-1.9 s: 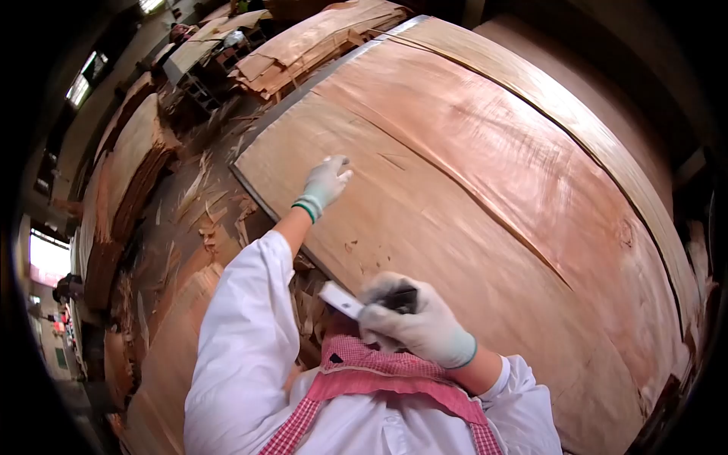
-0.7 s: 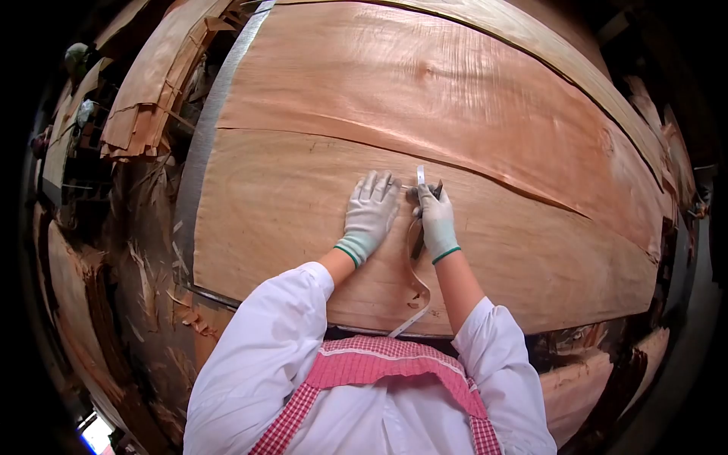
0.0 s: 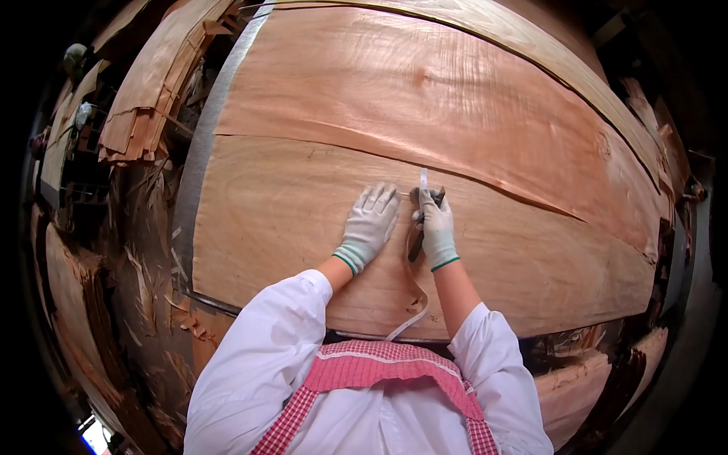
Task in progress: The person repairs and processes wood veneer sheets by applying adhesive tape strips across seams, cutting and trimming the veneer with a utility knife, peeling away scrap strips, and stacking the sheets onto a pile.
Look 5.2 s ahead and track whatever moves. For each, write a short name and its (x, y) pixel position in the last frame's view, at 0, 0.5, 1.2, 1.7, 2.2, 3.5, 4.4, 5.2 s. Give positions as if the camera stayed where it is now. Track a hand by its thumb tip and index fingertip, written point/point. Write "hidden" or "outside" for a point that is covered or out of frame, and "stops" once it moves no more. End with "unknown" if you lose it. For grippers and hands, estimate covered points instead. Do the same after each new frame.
black utility knife: (423, 227) (429, 199) (490, 202) (577, 244) (173, 332) (303, 155) (498, 180) (514, 203)
white adhesive tape strip: (408, 266) (406, 268) (435, 274) (485, 297) (163, 314) (263, 221) (445, 212) (483, 224)
left hand: (396, 214)/(398, 193) (395, 214)/(397, 192) (377, 192)/(381, 173) (368, 280)/(374, 263) (169, 330)/(144, 288) (242, 139)/(234, 127) (433, 179)/(441, 160) (474, 192)/(496, 178)
right hand: (425, 190)/(421, 192) (411, 192)/(413, 203) (492, 157)/(487, 157) (610, 228)/(610, 212) (173, 300)/(116, 256) (294, 156)/(300, 157) (479, 175)/(480, 182) (505, 188)/(499, 203)

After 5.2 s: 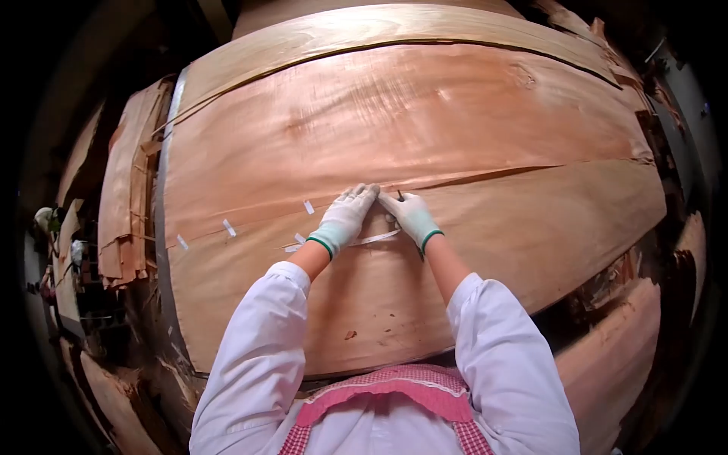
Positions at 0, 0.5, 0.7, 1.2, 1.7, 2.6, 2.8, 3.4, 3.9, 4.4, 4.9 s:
black utility knife: (402, 200) (390, 262) (437, 256) (563, 242) (624, 253) (652, 230) (649, 223) (664, 221) (642, 208) (607, 204) (601, 192)
white adhesive tape strip: (375, 238) (360, 246) (402, 255) (540, 260) (615, 274) (663, 226) (666, 221) (672, 208) (635, 198) (599, 200) (594, 184)
left hand: (357, 210)/(374, 185) (365, 217)/(383, 198) (378, 203)/(385, 190) (553, 296)/(552, 290) (617, 300)/(623, 292) (661, 274)/(664, 268) (659, 260)/(660, 256) (678, 232)/(676, 226) (626, 191)/(622, 190) (588, 188)/(586, 187) (584, 156)/(581, 147)
right hand: (379, 192)/(386, 208) (381, 221)/(383, 236) (438, 211)/(435, 226) (560, 230)/(556, 233) (622, 246)/(622, 246) (650, 230)/(653, 231) (647, 224)/(650, 224) (666, 209)/(664, 208) (641, 205)/(636, 204) (606, 203)/(605, 206) (597, 188)/(595, 192)

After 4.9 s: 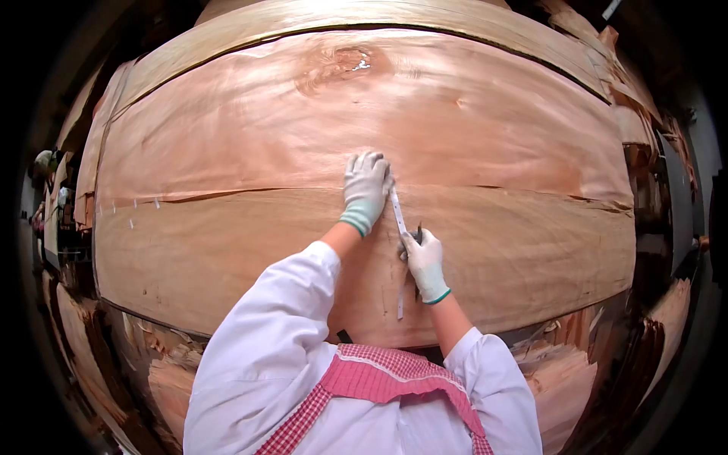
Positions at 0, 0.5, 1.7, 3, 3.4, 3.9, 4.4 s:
black utility knife: (416, 241) (488, 221) (596, 292) (642, 242) (635, 225) stops
white adhesive tape strip: (400, 225) (460, 237) (586, 268) (638, 231) (632, 209) stops
left hand: (390, 177)/(388, 162) (464, 208)/(473, 185) (582, 240)/(581, 239) (633, 207)/(635, 202) (630, 207)/(637, 198) stops
right hand: (405, 232)/(404, 238) (478, 206)/(475, 212) (595, 290)/(593, 290) (640, 235)/(639, 236) (634, 215)/(632, 217) stops

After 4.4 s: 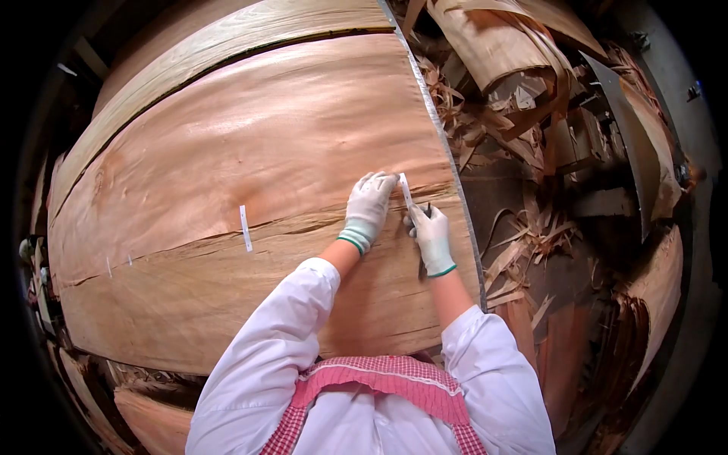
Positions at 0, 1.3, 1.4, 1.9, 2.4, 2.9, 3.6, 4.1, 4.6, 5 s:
black utility knife: (425, 218) (454, 218) (434, 243) (337, 223) (328, 212) (346, 236) (350, 225) (349, 230) (342, 211) (338, 210)
white adhesive tape strip: (407, 193) (439, 216) (419, 241) (322, 217) (317, 217) (328, 225) stops
left hand: (388, 192)/(398, 175) (390, 212)/(389, 186) (345, 226)/(338, 204) (285, 226)/(277, 210) (291, 231)/(294, 214) (298, 231)/(293, 217) (309, 216)/(307, 213) stops
right hand: (414, 204)/(411, 210) (440, 220)/(441, 219) (420, 245)/(421, 240) (317, 217)/(325, 223) (312, 218)/(336, 216) (336, 231)/(338, 235) (334, 223)/(345, 228) (332, 228)/(343, 229) (328, 208)/(339, 206) (323, 211)/(335, 210)

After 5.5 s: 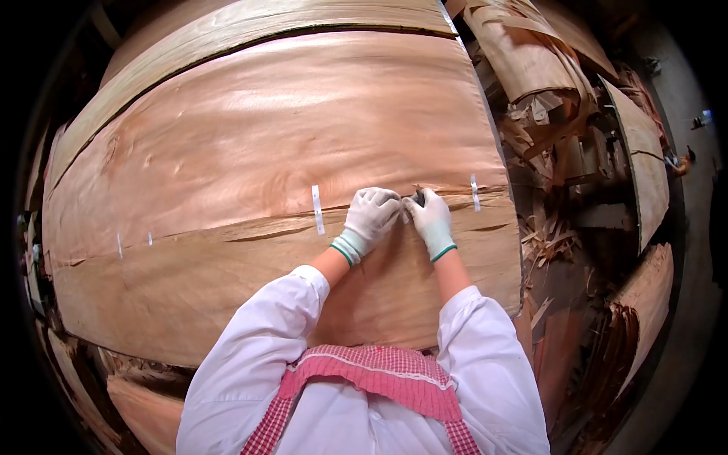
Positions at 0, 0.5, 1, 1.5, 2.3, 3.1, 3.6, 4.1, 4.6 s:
black utility knife: (419, 199) (419, 200) (441, 220) (418, 200) (415, 202) (513, 327) (601, 332) (603, 270) (596, 156)
white adhesive tape strip: (405, 216) (405, 215) (404, 215) (404, 214) (397, 202) (399, 209) stops
left hand: (396, 213)/(399, 207) (396, 209)/(397, 203) (396, 211)/(397, 205) (395, 205)/(395, 199) (392, 196)/(393, 177) (363, 291)/(370, 276) (562, 302)/(568, 293) (607, 252)/(600, 244) (589, 137)/(584, 136)
right hand: (407, 200)/(414, 200) (407, 203)/(415, 201) (437, 197)/(436, 200) (408, 201)/(414, 200) (400, 209)/(413, 200) (518, 316)/(510, 314) (606, 322)/(600, 323) (604, 258)/(600, 257) (591, 145)/(587, 148)

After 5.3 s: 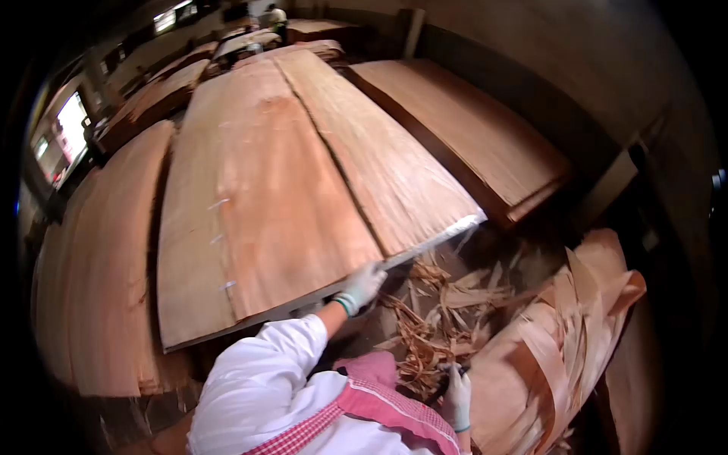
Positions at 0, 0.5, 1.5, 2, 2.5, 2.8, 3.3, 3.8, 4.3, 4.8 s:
black utility knife: (445, 380) (496, 243) (470, 222) (432, 257) (418, 253) (408, 251) (388, 246) (499, 178) hidden hidden
white adhesive tape strip: hidden hidden hidden (385, 284) (332, 340) (297, 373) (376, 249) (497, 181) (536, 143) hidden
left hand: (383, 273)/(380, 267) (437, 240)/(435, 238) (465, 221)/(462, 219) (375, 289)/(371, 290) (346, 308)/(337, 311) (262, 416)/(262, 416) (378, 252)/(370, 242) (478, 176)/(463, 158) (369, 186)/(355, 179) (356, 178)/(347, 183)
right hand: (454, 367)/(443, 370) (491, 237)/(489, 238) (470, 225)/(463, 222) (427, 261)/(423, 260) (366, 286)/(365, 286) (364, 296)/(358, 295) (386, 246)/(374, 241) (497, 180)/(495, 179) (534, 156)/(530, 158) (489, 133)/(483, 138)

